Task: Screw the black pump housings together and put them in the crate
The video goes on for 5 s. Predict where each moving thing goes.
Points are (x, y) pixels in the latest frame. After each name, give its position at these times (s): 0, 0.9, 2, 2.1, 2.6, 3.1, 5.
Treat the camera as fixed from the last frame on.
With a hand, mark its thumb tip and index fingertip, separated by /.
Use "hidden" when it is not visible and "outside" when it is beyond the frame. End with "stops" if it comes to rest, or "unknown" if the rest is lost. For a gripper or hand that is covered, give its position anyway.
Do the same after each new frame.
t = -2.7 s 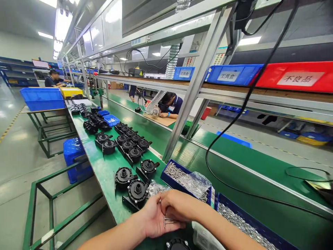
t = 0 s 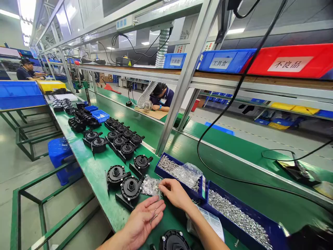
handful of silver screws: (153, 217) (155, 206) (156, 199) (156, 199) (153, 201) (155, 196) hidden
left hand: (155, 213)/(158, 199) (149, 190)/(155, 186) (158, 196)/(156, 186) (158, 196)/(156, 186) (160, 196)/(156, 187) (157, 194)/(153, 184) (159, 201)/(157, 193)
right hand: (159, 188)/(160, 192) (165, 193)/(160, 195) (169, 196)/(166, 200) (167, 196)/(164, 200) (165, 199)/(160, 202) (159, 194)/(159, 193) (111, 166)/(112, 168)

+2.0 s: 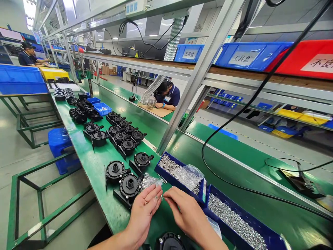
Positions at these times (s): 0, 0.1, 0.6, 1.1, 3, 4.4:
left hand: (157, 196)/(155, 185) (158, 196)/(155, 186) (159, 196)/(156, 186) (157, 194)/(152, 182) (158, 200)/(155, 192) (153, 194)/(154, 187)
right hand: (169, 197)/(166, 201) (167, 197)/(163, 201) (164, 199)/(158, 202) (158, 194)/(158, 192) (110, 161)/(111, 163) (162, 196)/(162, 201)

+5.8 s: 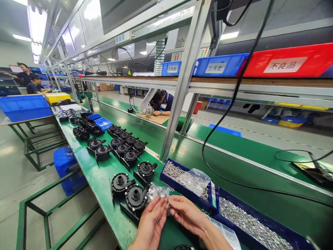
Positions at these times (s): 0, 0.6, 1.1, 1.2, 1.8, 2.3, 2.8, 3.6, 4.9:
left hand: (162, 208)/(160, 197) (163, 205)/(159, 201) (156, 200)/(156, 196) (156, 201)/(157, 198) (148, 197)/(158, 193) (162, 209)/(157, 191) (161, 209)/(155, 188) (128, 184)/(130, 178) (129, 156)/(131, 152)
right hand: (166, 200)/(165, 205) (115, 185)/(110, 187) (116, 186)/(115, 188) (130, 180)/(129, 181) (161, 225)/(155, 224) (172, 208)/(169, 211) (166, 205)/(166, 212) (173, 194)/(173, 195) (139, 154)/(140, 149)

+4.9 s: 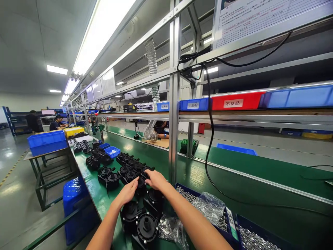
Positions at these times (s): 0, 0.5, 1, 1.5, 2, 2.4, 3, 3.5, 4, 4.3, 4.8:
small bunch of screws and washers: hidden hidden hidden (188, 196) (185, 216) (184, 214) (184, 213) (182, 213) (182, 213) (180, 210) (182, 217)
left hand: (138, 181)/(140, 178) (182, 235)/(185, 242) (177, 237)/(180, 237) (186, 221)/(187, 228) (181, 209)/(182, 218) (181, 209)/(183, 216) (181, 210)/(183, 218) (182, 218)/(179, 220) (179, 210)/(180, 219) (182, 210)/(185, 218) (181, 215)/(182, 216)
right hand: (147, 180)/(148, 175) (183, 206)/(184, 204) (181, 203)/(182, 202) (189, 199)/(190, 208) (186, 209)/(191, 217) (188, 213)/(183, 211) (187, 210)/(184, 206) (185, 207)/(184, 203) (187, 211)/(184, 206) (184, 212)/(182, 219) (188, 206)/(185, 210)

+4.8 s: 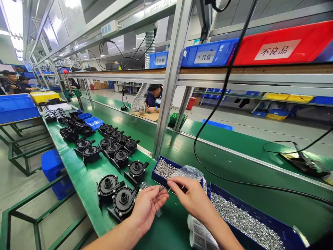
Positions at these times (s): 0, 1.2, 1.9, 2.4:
right hand: (169, 182)/(165, 184) (164, 188)/(160, 181) (134, 153)/(134, 154) (122, 152)/(123, 150)

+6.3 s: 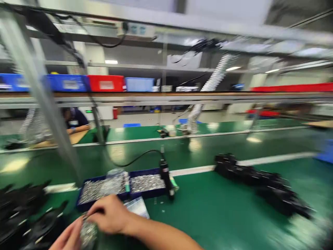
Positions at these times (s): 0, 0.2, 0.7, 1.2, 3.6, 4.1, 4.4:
left hand: (77, 213)/(76, 217) (79, 219)/(82, 218) (77, 219)/(81, 216) (79, 219)/(85, 214) unknown
right hand: (87, 222)/(83, 221) (87, 219)/(82, 223) (84, 218)/(82, 224) (83, 212)/(82, 211) (84, 227)/(77, 235) (87, 212)/(79, 219) (85, 215)/(81, 220)

